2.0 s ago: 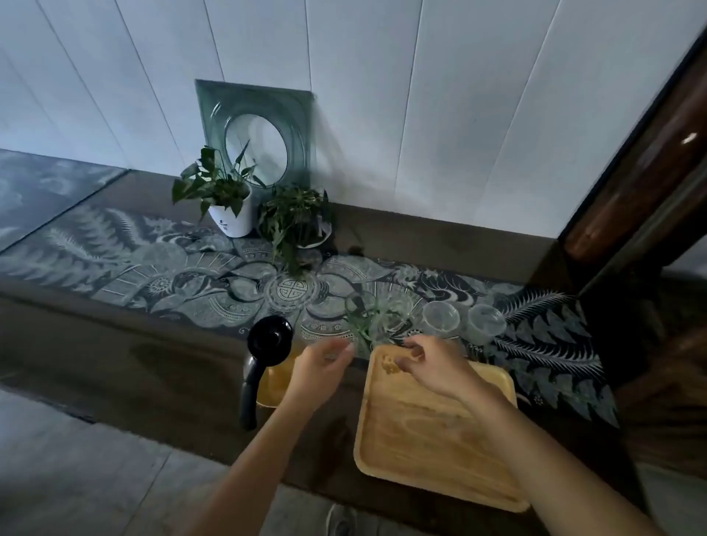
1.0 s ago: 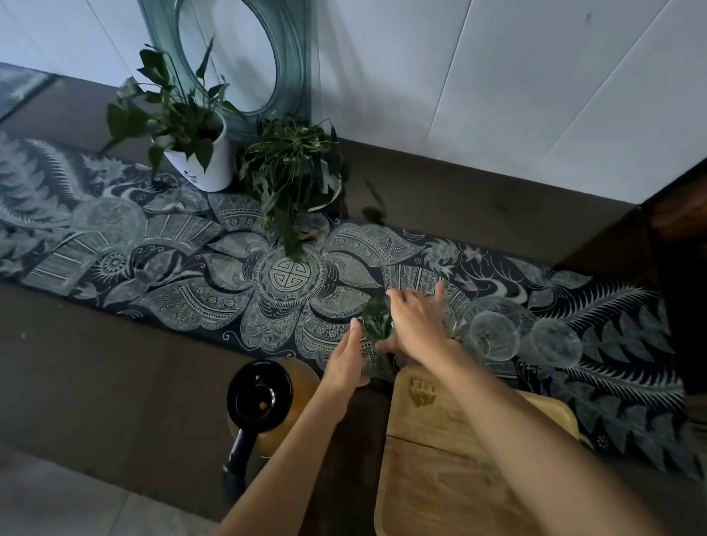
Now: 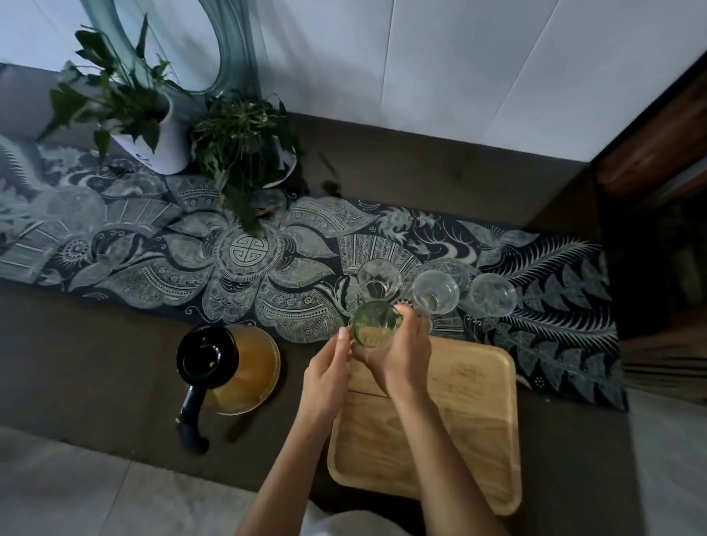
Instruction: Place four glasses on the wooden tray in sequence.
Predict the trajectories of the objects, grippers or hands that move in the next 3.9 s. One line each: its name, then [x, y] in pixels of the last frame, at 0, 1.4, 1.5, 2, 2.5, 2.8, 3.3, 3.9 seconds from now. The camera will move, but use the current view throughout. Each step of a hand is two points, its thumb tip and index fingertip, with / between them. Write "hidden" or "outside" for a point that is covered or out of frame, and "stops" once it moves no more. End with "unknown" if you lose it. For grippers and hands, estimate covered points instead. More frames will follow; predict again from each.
green glass: [374, 325] [383, 360] stops
clear glass: [378, 281] [378, 281] [378, 281] [373, 279] [434, 300] [481, 361] [482, 380] [487, 379]
left hand: [345, 328]/[365, 329] [351, 265]/[354, 278] [352, 266]/[352, 277] [352, 262]/[367, 277] [402, 289]/[420, 301] [453, 368]/[468, 358] [463, 410]/[467, 381] [455, 343]/[451, 318]
right hand: [347, 343]/[398, 309] [366, 300]/[402, 256] [365, 301]/[399, 253] [356, 292]/[391, 262] [400, 313]/[459, 285] [454, 380]/[503, 347] [467, 400]/[497, 363] [474, 338]/[500, 304]

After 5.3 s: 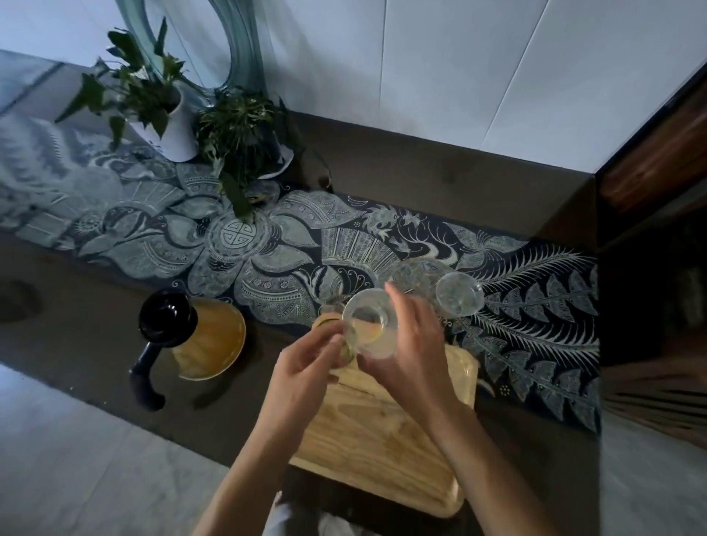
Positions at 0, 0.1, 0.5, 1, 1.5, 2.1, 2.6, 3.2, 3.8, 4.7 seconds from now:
clear plastic cup: [370, 323] [356, 358] [320, 424] [308, 420] stops
clear plastic cup: [458, 295] [458, 295] [458, 295] [458, 295] [458, 295] [456, 294] [457, 288] [425, 437] [434, 465] [431, 461]
left hand: [338, 340]/[353, 326] [319, 378]/[334, 363] [286, 446]/[298, 432] [278, 437]/[283, 424] [342, 337]/[352, 326] [448, 291]/[442, 294] [429, 280]/[447, 279] [373, 450]/[394, 453] [410, 475]/[418, 480] [146, 454]/[158, 422]
right hand: [346, 342]/[390, 285] [333, 385]/[380, 315] [302, 456]/[338, 393] [285, 451]/[336, 391] [447, 372]/[495, 336] [443, 318]/[468, 285] [441, 307]/[482, 272] [387, 484]/[446, 435] [407, 499]/[450, 453] [340, 481]/[353, 443]

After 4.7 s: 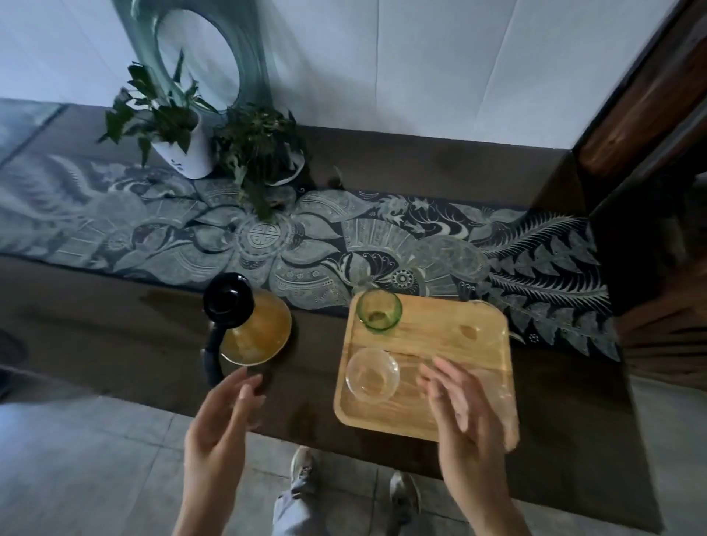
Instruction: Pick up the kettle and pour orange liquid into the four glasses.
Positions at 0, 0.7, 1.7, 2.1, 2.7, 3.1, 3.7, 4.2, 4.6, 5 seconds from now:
glass kettle with black lid and handle: [246, 320] [240, 318] [334, 454] [425, 493] [421, 471] [412, 466] [416, 463] [423, 465] stops
left hand: [252, 394]/[254, 370] [169, 359]/[181, 353] [264, 320]/[269, 320] [365, 408]/[360, 336] [363, 421]/[390, 354] [359, 423]/[385, 358] [359, 422]/[383, 359] [360, 422]/[384, 356] stops
right hand: [431, 385]/[431, 361] [215, 331]/[199, 361] [327, 520]/outside [449, 493]/outside [416, 431]/[452, 509] [400, 409]/[436, 471] [390, 395]/[434, 426] [388, 386]/[437, 395] [386, 386]/[429, 398] [385, 384]/[426, 396]

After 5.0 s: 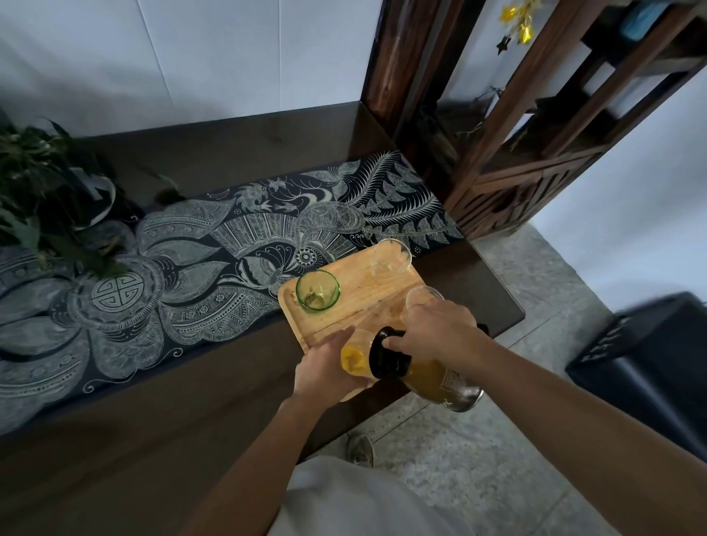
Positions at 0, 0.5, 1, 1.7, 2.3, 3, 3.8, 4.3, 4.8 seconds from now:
right hand: [383, 336]/[409, 325] [382, 337]/[410, 324] [381, 335]/[409, 317] [382, 335]/[408, 314] [376, 335]/[405, 313] [375, 332]/[407, 309] [375, 334]/[405, 311] [373, 332]/[406, 312] [376, 327]/[404, 317]

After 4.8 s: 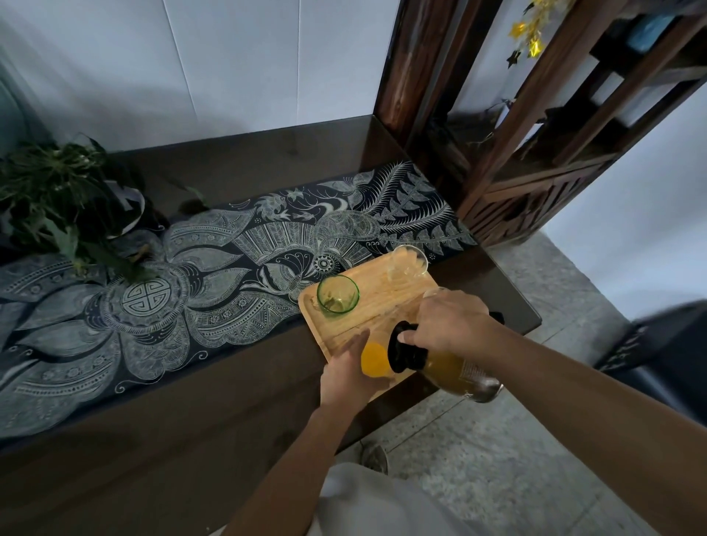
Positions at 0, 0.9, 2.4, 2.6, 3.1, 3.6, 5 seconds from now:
clear plastic cup: [377, 355] [375, 351] [371, 349] [372, 350] [367, 349] [361, 349] [361, 349]
glass kettle with black lid and handle: [445, 366] [438, 361] [435, 387] [430, 389] [459, 400] [538, 324] [507, 290]
left hand: [393, 380]/[365, 323] [392, 379]/[360, 321] [388, 372]/[355, 320] [389, 371]/[354, 319] [381, 368]/[346, 330] [468, 321]/[434, 292] [469, 324]/[420, 294]
right hand: [398, 329]/[425, 319] [390, 328]/[418, 317] [404, 337]/[449, 350] [415, 341]/[450, 382] [482, 370]/[528, 418] [557, 299]/[588, 334] [469, 283]/[477, 260]

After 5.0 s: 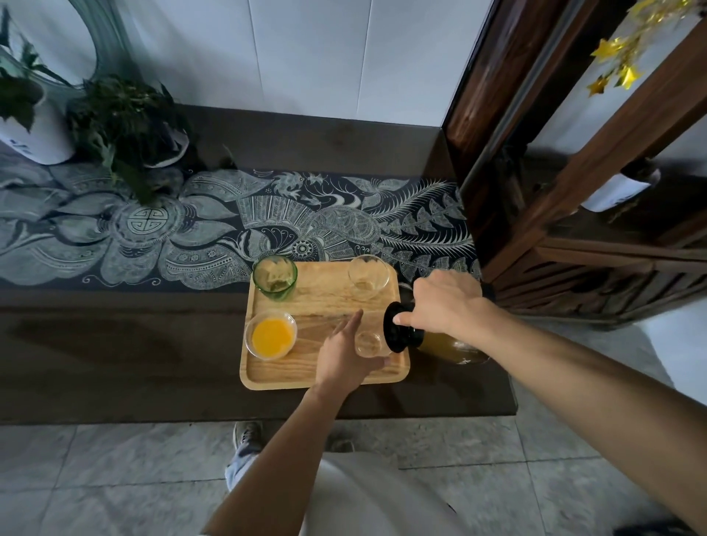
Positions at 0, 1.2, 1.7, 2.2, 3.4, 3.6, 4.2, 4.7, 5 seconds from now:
glass kettle with black lid and handle: [437, 340] [428, 335] [421, 333] [422, 334] [422, 336] [421, 336] [425, 332] stops
right hand: [392, 312]/[423, 294] [381, 313]/[410, 292] [374, 313]/[401, 288] [372, 312]/[401, 288] [372, 315]/[397, 289] [372, 314]/[397, 290] [374, 312]/[399, 284] [372, 310]/[398, 285] [369, 308]/[395, 282]

